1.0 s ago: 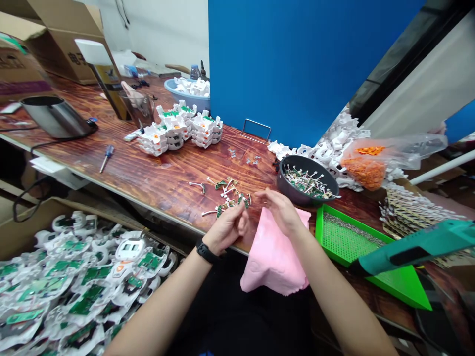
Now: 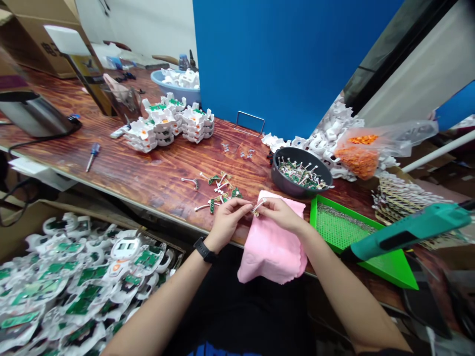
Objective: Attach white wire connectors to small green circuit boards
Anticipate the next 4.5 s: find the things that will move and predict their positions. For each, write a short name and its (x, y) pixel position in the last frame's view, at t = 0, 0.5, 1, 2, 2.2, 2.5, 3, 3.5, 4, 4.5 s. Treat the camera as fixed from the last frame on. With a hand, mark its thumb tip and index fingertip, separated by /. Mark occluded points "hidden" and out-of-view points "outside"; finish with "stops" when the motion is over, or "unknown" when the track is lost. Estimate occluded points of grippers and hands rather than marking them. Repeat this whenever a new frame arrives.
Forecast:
small green circuit board with white wire: (255, 210) (255, 206) (309, 170) hidden hidden hidden hidden hidden hidden hidden
small green circuit board with white wire: (235, 193) (235, 193) (235, 193) (258, 198) (257, 200) (257, 203) (258, 203) (291, 171) hidden hidden
small green circuit board with white wire: hidden hidden hidden (239, 191) (239, 191) (239, 191) (239, 191) (239, 191) (238, 191) (258, 185)
left hand: (252, 207)/(252, 203) (250, 205)/(244, 192) (259, 216)/(259, 202) (252, 204)/(255, 203) (253, 205)/(252, 203) (256, 206)/(254, 204) (256, 205)/(255, 204) (258, 209)/(255, 200) (262, 216)/(262, 214) (251, 205)/(252, 205)
right hand: (256, 209)/(256, 212) (256, 210)/(258, 204) (303, 172)/(305, 164) (263, 201)/(263, 186) (264, 197)/(262, 191) (262, 200)/(262, 196) (262, 201)/(262, 196) (295, 172)/(299, 167) (236, 188)/(244, 195) (257, 185)/(255, 189)

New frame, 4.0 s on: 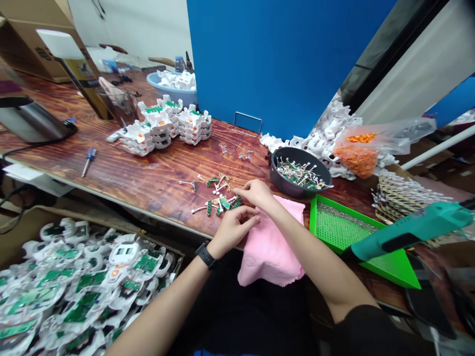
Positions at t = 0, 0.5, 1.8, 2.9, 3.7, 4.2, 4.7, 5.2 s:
small green circuit board with white wire: (237, 193) (257, 187) (259, 192) (253, 202) (256, 202) (257, 205) (297, 165) hidden
left hand: (261, 218)/(261, 216) (250, 207)/(251, 207) (249, 204)/(247, 194) (247, 203)/(250, 202) (256, 209)/(258, 203) (255, 209)/(258, 211) (251, 205)/(255, 209) (234, 200)/(239, 202)
right hand: (234, 190)/(243, 197) (255, 186)/(254, 190) (270, 195)/(267, 191) (261, 206)/(263, 211) (260, 203)/(258, 206) (261, 204)/(260, 208) (297, 166)/(299, 169) (252, 203)/(251, 206)

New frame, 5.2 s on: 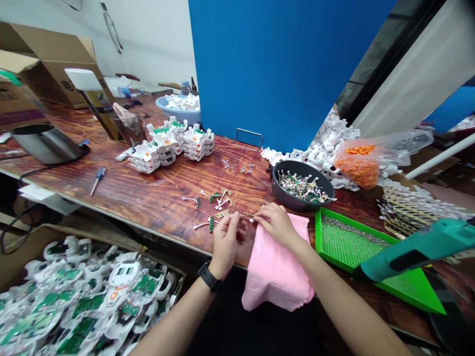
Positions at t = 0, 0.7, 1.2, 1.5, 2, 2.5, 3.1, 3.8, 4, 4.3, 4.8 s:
small green circuit board with white wire: (247, 217) (253, 219) (254, 222) (300, 187) hidden hidden hidden hidden hidden hidden hidden
small green circuit board with white wire: hidden hidden hidden hidden (257, 214) (256, 203) (252, 201) (247, 198) (255, 212) (252, 212) (260, 224)
left hand: (237, 216)/(242, 218) (249, 220)/(251, 220) (248, 220)/(250, 221) (264, 238)/(263, 240) (266, 243)/(265, 249) (266, 244)/(263, 250) (267, 245)/(265, 252) (254, 227)/(255, 227) (249, 220)/(253, 222) (254, 223)/(255, 231) (263, 231)/(261, 236)
right hand: (255, 218)/(254, 221) (258, 223)/(256, 225) (258, 222)/(257, 227) (294, 186)/(295, 180) (252, 203)/(252, 205) (257, 203)/(255, 202) (262, 202)/(261, 201) (256, 213)/(258, 218) (263, 231)/(266, 234) (264, 219)/(260, 217) (264, 215)/(266, 224)

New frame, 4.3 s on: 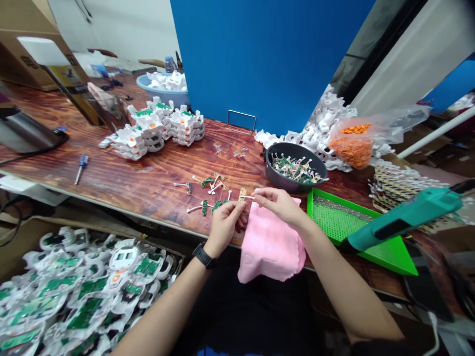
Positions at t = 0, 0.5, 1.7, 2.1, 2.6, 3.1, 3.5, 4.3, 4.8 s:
small green circuit board with white wire: (243, 195) (251, 206) hidden hidden hidden hidden hidden hidden hidden
small green circuit board with white wire: (226, 202) (226, 202) (226, 202) (230, 200) (246, 203) (253, 205) (251, 204) hidden hidden
small green circuit board with white wire: (217, 206) (217, 206) (217, 206) (217, 206) (217, 206) (217, 206) (217, 206) (217, 206) (233, 184)
left hand: (245, 205)/(247, 213) (254, 212)/(253, 217) (260, 223)/(256, 231) (256, 217)/(255, 227) (242, 202)/(243, 206) (251, 206)/(249, 211) (252, 207)/(247, 217) (257, 220)/(257, 220) (252, 208)/(254, 212)
right hand: (254, 200)/(251, 199) (255, 197)/(257, 205) (293, 162)/(302, 151) (238, 199)/(238, 201) (256, 203)/(251, 203) (255, 200)/(256, 211) (255, 203)/(257, 212) (227, 199)/(221, 189) (245, 189)/(241, 190)

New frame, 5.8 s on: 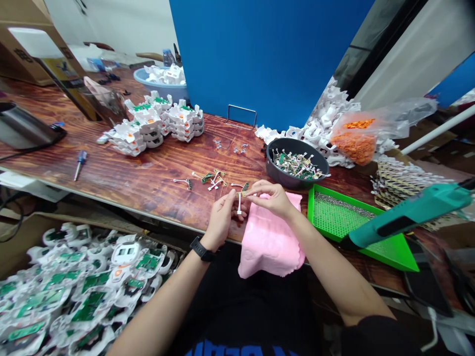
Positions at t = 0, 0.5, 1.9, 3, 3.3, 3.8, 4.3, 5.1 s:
small green circuit board with white wire: (244, 186) (244, 186) (244, 184) (245, 194) (267, 164) hidden hidden hidden
small green circuit board with white wire: hidden hidden (222, 182) (222, 182) (222, 182) (218, 179) (246, 192) (246, 199)
left hand: (235, 192)/(243, 202) (240, 196)/(246, 201) (238, 194)/(244, 201) (242, 198)/(246, 207) (240, 195)/(246, 203) (245, 201)/(247, 207) (237, 195)/(241, 193) (241, 198)/(245, 202)
right hand: (250, 198)/(247, 194) (248, 195)/(247, 198) (248, 183)/(250, 183) (248, 193)/(246, 196) (278, 164)/(274, 164) (220, 185)/(224, 185) (252, 195)/(252, 195) (249, 200)/(251, 205)

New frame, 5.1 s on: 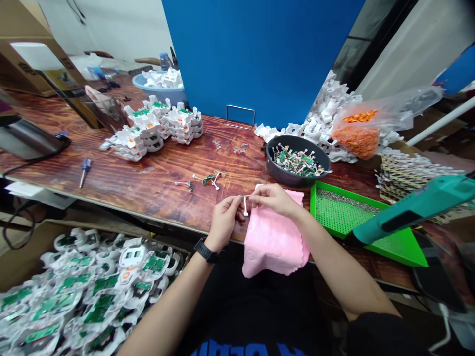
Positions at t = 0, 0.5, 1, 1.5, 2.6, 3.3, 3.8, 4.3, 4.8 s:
small green circuit board with white wire: (246, 199) (287, 157) hidden hidden hidden hidden hidden hidden hidden
small green circuit board with white wire: (217, 175) (217, 175) (213, 177) (240, 185) (255, 173) hidden hidden hidden hidden
small green circuit board with white wire: hidden hidden hidden (239, 199) (240, 202) (240, 201) (244, 192) (247, 197) (299, 155)
left hand: (242, 198)/(246, 202) (240, 194)/(247, 195) (238, 196)/(243, 193) (228, 191)/(233, 187) (232, 193)/(239, 194) (223, 192)/(227, 190) (245, 201)/(247, 198) (249, 203)/(251, 204) (247, 201)/(243, 189)
right hand: (249, 200)/(252, 204) (287, 161)/(289, 164) (221, 174)/(224, 173) (245, 186)/(246, 184) (267, 171)/(264, 170) (248, 197)/(246, 194) (248, 196)/(249, 196) (250, 192)/(248, 197) (295, 155)/(295, 151)

